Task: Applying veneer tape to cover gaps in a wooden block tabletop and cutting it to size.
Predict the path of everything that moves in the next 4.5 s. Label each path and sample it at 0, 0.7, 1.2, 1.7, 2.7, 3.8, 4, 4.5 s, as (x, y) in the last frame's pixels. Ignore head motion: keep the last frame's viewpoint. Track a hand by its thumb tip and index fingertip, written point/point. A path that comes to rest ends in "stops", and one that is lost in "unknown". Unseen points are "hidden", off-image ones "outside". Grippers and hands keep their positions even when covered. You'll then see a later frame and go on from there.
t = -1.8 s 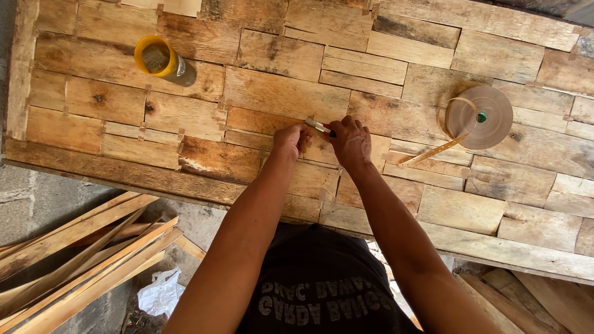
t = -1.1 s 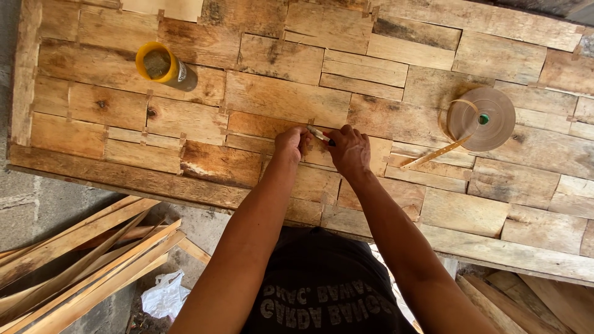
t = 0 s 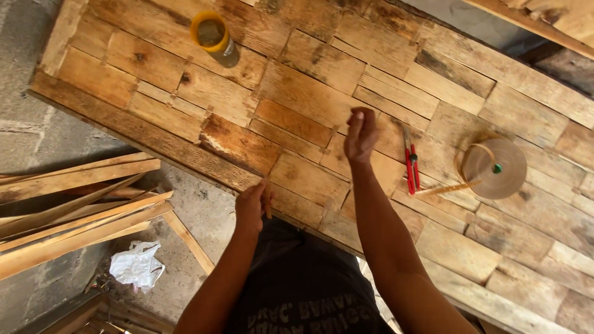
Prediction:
short strip of brown veneer tape: (267, 197) (272, 227) (299, 188) (308, 175) (310, 159) (310, 163) stops
left hand: (263, 181)/(268, 189) (272, 207)/(274, 213) (301, 184)/(303, 185) (310, 174)/(308, 183) (307, 163)/(309, 172) (311, 162)/(308, 169) (311, 164)/(303, 174) (308, 164)/(310, 169)
right hand: (359, 112)/(352, 111) (346, 95)/(335, 97) (306, 178)/(303, 168) (309, 170)/(313, 159) (316, 150)/(322, 141) (306, 162)/(318, 148) (328, 152)/(334, 147) (403, 166)/(419, 163)

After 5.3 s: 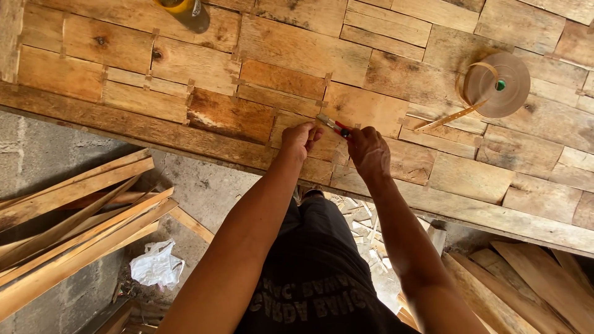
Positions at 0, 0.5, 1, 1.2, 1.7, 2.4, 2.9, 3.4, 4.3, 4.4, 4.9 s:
red utility knife: (340, 129) (337, 132) (337, 133) (334, 132) (391, 155) stops
short strip of brown veneer tape: (315, 126) (315, 123) (319, 122) (319, 121) (286, 129) (366, 124) (370, 111) (362, 92) stops
left hand: (313, 122)/(316, 125) (314, 120)/(317, 122) (316, 119)/(318, 120) (315, 118)/(318, 120) (286, 121)/(289, 124) (365, 128)/(365, 125) (369, 109)/(367, 115) (360, 91)/(360, 99) (363, 84)/(363, 99) (363, 86)/(363, 98) (363, 86)/(361, 103)
right hand: (349, 138)/(351, 134) (345, 141)/(346, 133) (343, 144)/(347, 137) (341, 142)/(345, 136) (398, 163)/(400, 157) (381, 121)/(379, 114) (380, 103)/(381, 103) (365, 81)/(367, 80) (361, 82)/(377, 70) stops

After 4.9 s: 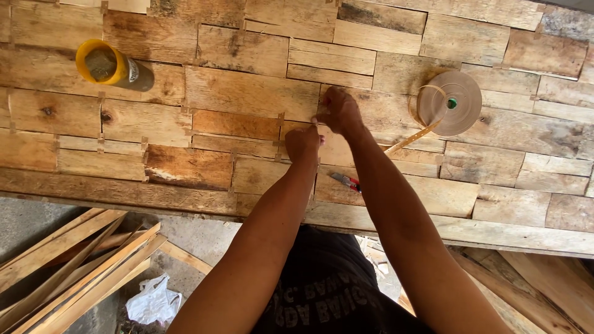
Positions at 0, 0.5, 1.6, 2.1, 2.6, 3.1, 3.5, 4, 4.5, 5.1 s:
red utility knife: (351, 183) (351, 183) (363, 185) (344, 135) (341, 135) (337, 135) (338, 137) (336, 172) (332, 183) (332, 183)
short strip of brown veneer tape: (315, 125) (314, 131) (318, 133) (318, 134) (318, 133) (317, 131) (317, 133) (280, 132) (251, 140) (259, 124)
left hand: (315, 119)/(316, 135) (298, 123)/(318, 132) (315, 129)/(317, 131) (313, 129)/(318, 131) (315, 127)/(319, 131) (315, 126)/(319, 129) (315, 127)/(320, 131) (275, 122)/(279, 125) (240, 135)/(251, 135) (255, 118)/(261, 120)
right hand: (312, 119)/(326, 104) (314, 122)/(325, 105) (367, 191)/(370, 186) (352, 145)/(356, 137) (350, 141)/(354, 135) (345, 139)/(350, 135) (346, 140)/(351, 137) (343, 173)/(345, 167) (323, 129)/(322, 136) (315, 88)/(303, 104)

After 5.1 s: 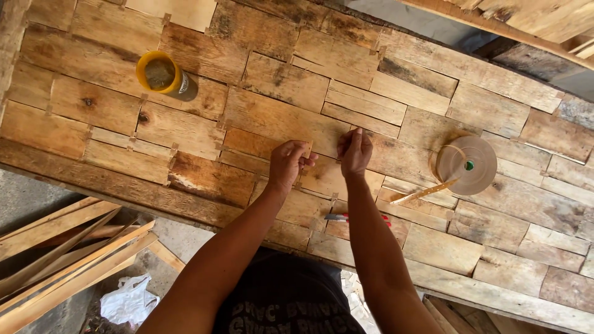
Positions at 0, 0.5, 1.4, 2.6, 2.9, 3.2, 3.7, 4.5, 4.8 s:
red utility knife: (347, 218) (347, 218) (347, 218) (347, 218) (347, 218) (347, 218) (347, 218) (354, 210) (358, 206)
short strip of brown veneer tape: (305, 150) (327, 128) (322, 104) (320, 99) (321, 96) (322, 97) (320, 100) stops
left hand: (304, 145)/(307, 146) (326, 133)/(326, 133) (323, 101)/(324, 113) (320, 98)/(321, 110) (321, 95)/(321, 109) (305, 95)/(321, 107) (321, 103)/(321, 110) stops
right hand: (364, 128)/(349, 139) (329, 123)/(327, 120) (325, 94)/(326, 96) (322, 93)/(333, 83) (319, 94)/(333, 83) (320, 91)/(334, 82) (318, 96)/(331, 83) (358, 209)/(364, 189) (363, 200)/(368, 193)

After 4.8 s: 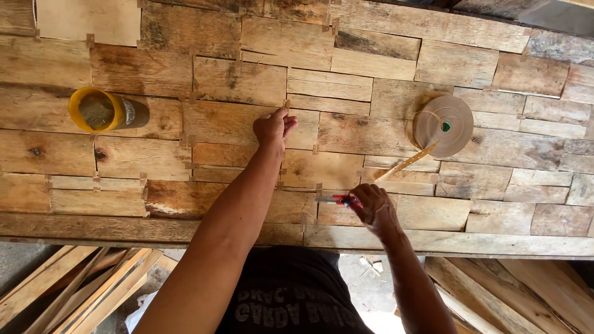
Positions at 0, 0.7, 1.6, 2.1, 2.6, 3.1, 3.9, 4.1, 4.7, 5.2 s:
red utility knife: (345, 200) (306, 111) (305, 114) (303, 115) (306, 119) (309, 131) (312, 182) stops
short strip of brown veneer tape: (286, 106) (285, 110) (286, 106) (285, 108) (286, 108) (275, 117) (289, 148) (293, 146) (293, 147) (314, 138)
left hand: (285, 110)/(287, 112) (284, 109)/(287, 112) (285, 108)/(287, 110) (284, 108)/(286, 110) (284, 108)/(285, 111) (270, 106)/(275, 113) (255, 132)/(288, 151) (259, 133)/(292, 152) (263, 133)/(291, 153) (291, 132)/(290, 135)
right hand: (348, 202)/(352, 195) (312, 118)/(316, 112) (312, 119)/(316, 118) (308, 121)/(315, 119) (311, 124)/(318, 124) (317, 134)/(321, 135) (306, 145)/(300, 142) (299, 144)/(292, 141) (298, 149)/(298, 146) (314, 136)/(312, 140)

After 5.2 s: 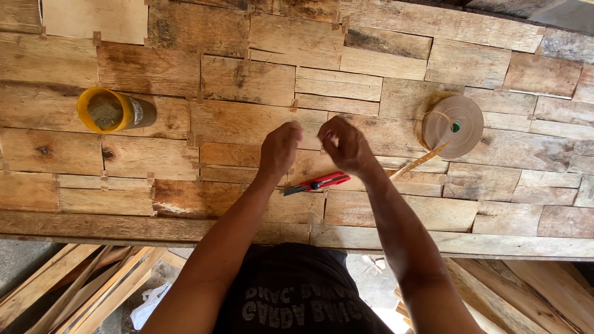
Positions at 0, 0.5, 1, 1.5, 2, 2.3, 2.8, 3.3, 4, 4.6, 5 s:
short strip of brown veneer tape: (324, 137) (336, 98) (332, 97) (334, 97) (333, 101) (334, 101) (334, 97) (334, 94) (339, 97) (339, 97) hidden
left hand: (300, 130)/(299, 133) (339, 140)/(331, 109) (339, 140)/(329, 110) (341, 137)/(332, 113) (344, 142)/(332, 113) (346, 142)/(334, 106) (344, 143)/(336, 106) (344, 148)/(331, 110) (320, 123)/(290, 82) (319, 123)/(292, 80) (346, 98)/(329, 45)
right hand: (323, 135)/(321, 139) (342, 95)/(340, 94) (339, 89)/(338, 91) (341, 90)/(337, 93) (343, 97)/(337, 95) (339, 104)/(336, 93) (347, 88)/(340, 86) (333, 88)/(346, 78) (383, 150)/(400, 136) (379, 167)/(401, 150) (381, 166)/(403, 152)

